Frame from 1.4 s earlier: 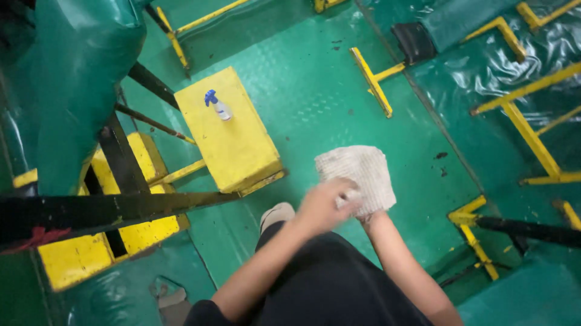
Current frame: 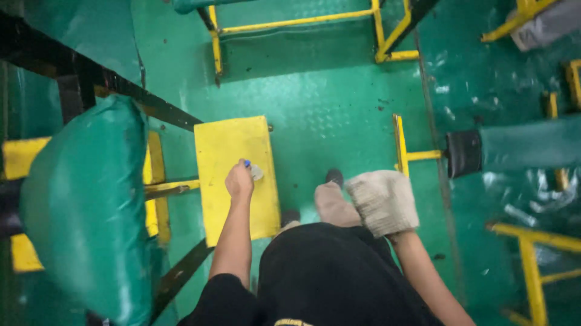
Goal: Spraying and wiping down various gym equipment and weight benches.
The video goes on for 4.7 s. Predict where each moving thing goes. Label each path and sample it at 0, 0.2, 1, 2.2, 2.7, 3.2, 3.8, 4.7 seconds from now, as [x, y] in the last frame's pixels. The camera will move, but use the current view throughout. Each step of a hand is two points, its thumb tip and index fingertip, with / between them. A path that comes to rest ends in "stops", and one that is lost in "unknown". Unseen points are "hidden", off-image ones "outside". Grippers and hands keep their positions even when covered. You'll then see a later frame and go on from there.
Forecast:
clear spray bottle with blue nozzle: [252, 169] [282, 152] [278, 45] outside outside outside outside outside
beige cleaning cloth: [383, 201] [386, 160] [301, 65] outside outside outside outside outside
left hand: [250, 168]/[246, 168] [281, 151]/[278, 153] [295, 57]/[288, 56] outside outside outside outside outside
right hand: [348, 193]/[345, 191] [389, 123]/[381, 141] [306, 78]/[294, 62] outside outside outside outside outside

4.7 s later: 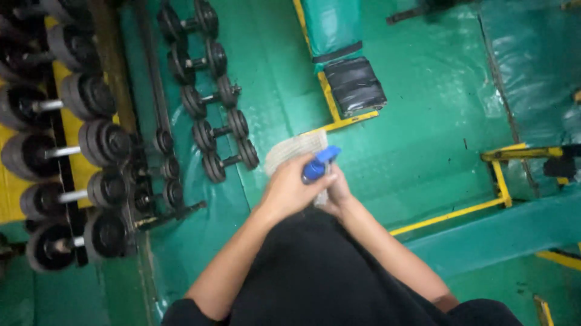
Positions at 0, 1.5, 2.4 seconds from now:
clear spray bottle with blue nozzle: [314, 172] outside outside
beige cleaning cloth: [294, 154] outside outside
left hand: [335, 180]/[322, 166] outside outside
right hand: [326, 157]/[304, 162] outside outside

